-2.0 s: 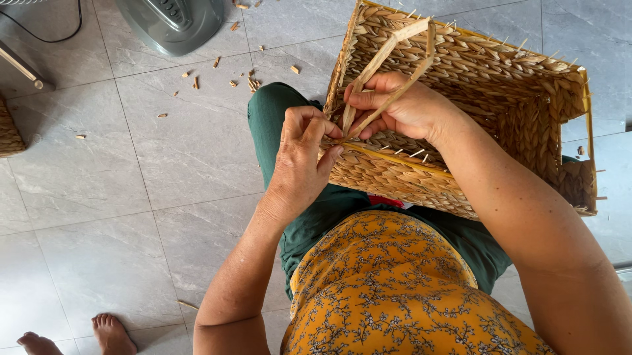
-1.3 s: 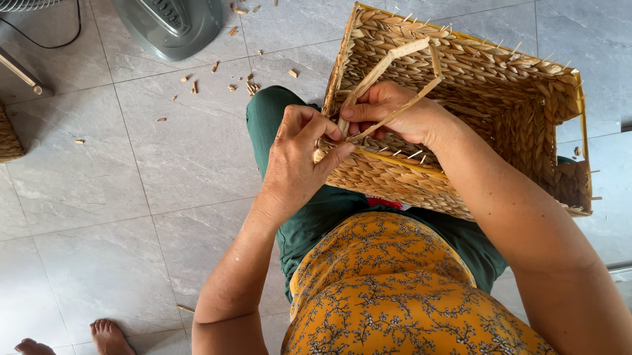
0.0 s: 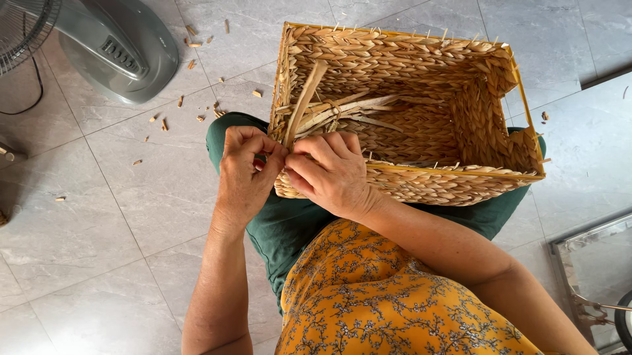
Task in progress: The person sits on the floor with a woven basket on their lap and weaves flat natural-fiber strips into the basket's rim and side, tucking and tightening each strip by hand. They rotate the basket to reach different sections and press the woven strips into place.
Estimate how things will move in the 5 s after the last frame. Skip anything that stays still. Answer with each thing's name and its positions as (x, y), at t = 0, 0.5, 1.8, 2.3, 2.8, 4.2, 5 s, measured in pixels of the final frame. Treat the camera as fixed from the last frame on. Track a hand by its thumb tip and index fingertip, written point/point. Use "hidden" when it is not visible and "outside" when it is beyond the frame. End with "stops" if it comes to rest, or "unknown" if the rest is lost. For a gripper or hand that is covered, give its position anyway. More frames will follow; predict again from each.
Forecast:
rectangular woven basket: (403, 116) (406, 113) (402, 110) (402, 114) (403, 114) (414, 108) (412, 109)
flat natural-fiber strip: (305, 99) (326, 227) (363, 249) (310, 56) (334, 67) (330, 70) (335, 75)
left hand: (282, 149)/(278, 150) (295, 152)/(289, 151) (298, 155)/(304, 151) (303, 148)/(300, 146) (302, 150)/(295, 149) (302, 165)/(299, 154) (303, 167)/(294, 148)
right hand: (289, 172)/(291, 165) (398, 322)/(405, 309) (413, 308)/(393, 289) unknown

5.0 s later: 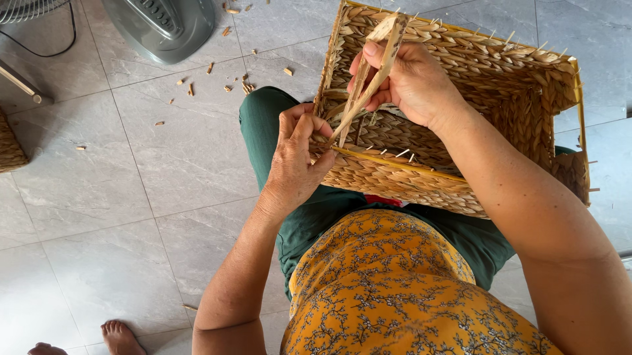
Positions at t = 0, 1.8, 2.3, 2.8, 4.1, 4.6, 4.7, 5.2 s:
flat natural-fiber strip: (383, 64) (346, 138) (380, 266) (377, 260) (390, 61) (386, 67) (380, 69) (370, 76)
left hand: (332, 154)/(327, 134) (335, 132)/(330, 133) (336, 130)/(332, 131) (327, 148)/(338, 136) (338, 137)/(334, 134) (338, 154)/(330, 142) stops
right hand: (369, 48)/(357, 73) (340, 233)/(338, 230) (363, 205)/(341, 194) (343, 227)/(337, 214) unknown

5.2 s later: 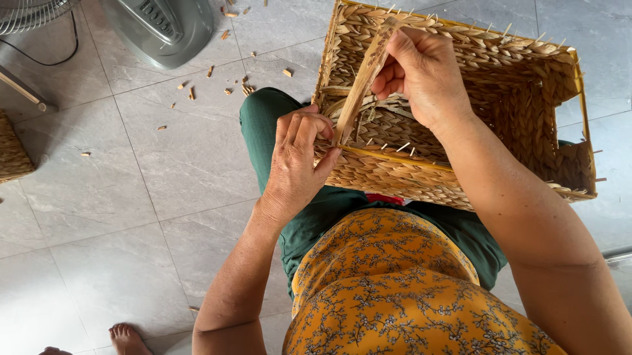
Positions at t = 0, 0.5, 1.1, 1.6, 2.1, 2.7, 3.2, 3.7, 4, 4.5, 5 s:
flat natural-fiber strip: (367, 74) (357, 88) (340, 139) (380, 243) (423, 259) (362, 51) (405, 57) (391, 93) (384, 93) (366, 98) (359, 152)
left hand: (336, 151)/(327, 133) (336, 142)/(329, 137) (334, 141)/(326, 136) (334, 139)/(326, 131) (328, 149)/(341, 138) (343, 139)/(345, 136) (354, 139)/(342, 140) (346, 152)/(342, 138) (344, 153)/(341, 139) (341, 143)/(338, 136) (344, 139)/(337, 138)
right hand: (399, 34)/(381, 56) (369, 92)/(368, 96) (352, 237)/(353, 235) (358, 219)/(347, 206) (399, 257)/(384, 237) outside outside/(429, 18) (397, 56)/(381, 73) (384, 70)/(373, 89) (388, 136)/(391, 118) (365, 234)/(367, 227)

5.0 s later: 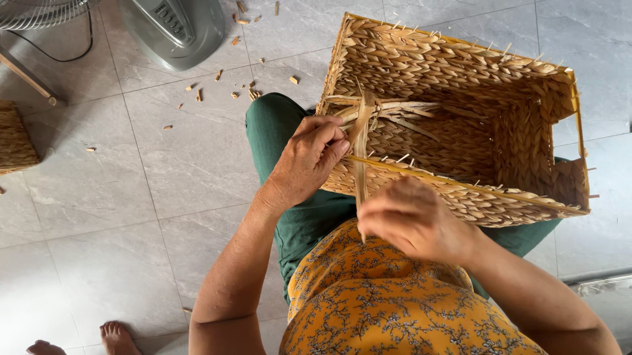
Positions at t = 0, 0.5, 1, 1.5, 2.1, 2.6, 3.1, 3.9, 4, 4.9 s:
rectangular woven basket: (452, 120) (452, 122) (451, 123) (458, 126) (434, 119) (431, 129) (450, 119) stops
flat natural-fiber strip: (360, 158) (377, 252) (399, 271) (372, 275) (436, 70) (452, 42) (400, 99) (378, 112) (374, 117) (381, 236)
left hand: (346, 145)/(339, 144) (348, 143)/(341, 144) (346, 159)/(350, 152) (361, 150)/(354, 150) (387, 138)/(384, 131) (388, 126)/(381, 130) (357, 154)/(353, 145) (356, 157)/(349, 145) (357, 152)/(349, 145) (358, 149)/(348, 147)
right hand: (363, 238)/(365, 231) (372, 217)/(350, 203) (380, 277)/(372, 254) (356, 281)/(345, 257) (483, 25)/(464, 37) outside/(484, 11) (414, 77)/(400, 84) (379, 120)/(374, 116) (387, 131)/(392, 116) (409, 323)/(401, 317)

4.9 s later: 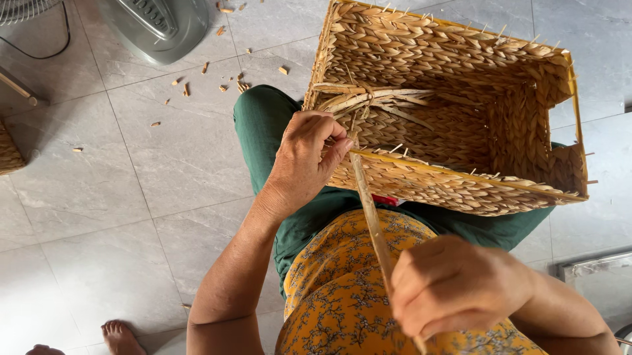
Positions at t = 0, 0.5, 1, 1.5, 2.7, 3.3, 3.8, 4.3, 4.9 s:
flat natural-fiber strip: (375, 232) (406, 262) (409, 206) (379, 54) (383, 112) (376, 115) (377, 213) (376, 220) (362, 257)
left hand: (350, 142)/(339, 140) (349, 145)/(344, 136) (346, 156)/(356, 143) (353, 138)/(354, 142) (350, 156)/(344, 147) (351, 140)/(343, 143) (354, 135)/(342, 141) (353, 135)/(343, 139) (351, 154)/(357, 149)
right hand: (406, 320)/(398, 314) (386, 255)/(379, 239) (434, 213)/(417, 203) outside (380, 103)/(368, 111) (370, 175)/(368, 163) (394, 278)/(397, 265) (371, 199)/(366, 189) (360, 276)/(356, 262)

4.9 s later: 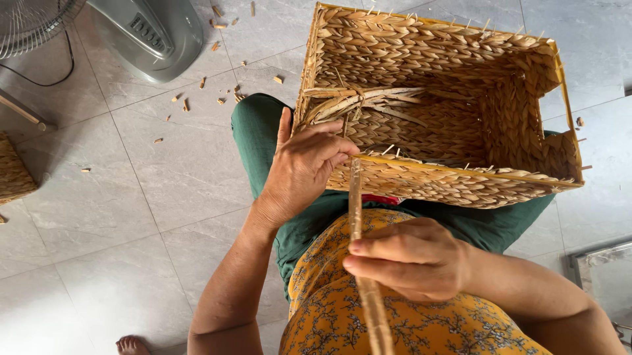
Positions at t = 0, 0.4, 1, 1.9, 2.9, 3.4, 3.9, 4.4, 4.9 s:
flat natural-fiber strip: (360, 256) (384, 74) (373, 95) (349, 131) (365, 238) (413, 236) (446, 142) (383, 82) (377, 106)
left hand: (346, 156)/(351, 150) (351, 154)/(346, 144) (346, 157)/(339, 147) (334, 156)/(337, 138) (353, 145)/(341, 145) (347, 157)/(356, 149) (356, 148)/(352, 144) (361, 157)/(349, 145) (359, 157)/(347, 147)
right hand: (360, 276)/(353, 262) (405, 58)/(419, 27) (386, 64)/(374, 71) (359, 118)/(355, 127) (367, 209)/(350, 197) (396, 237)/(388, 225) (389, 145)/(393, 137) (406, 35)/(406, 38) (385, 83)/(372, 92)

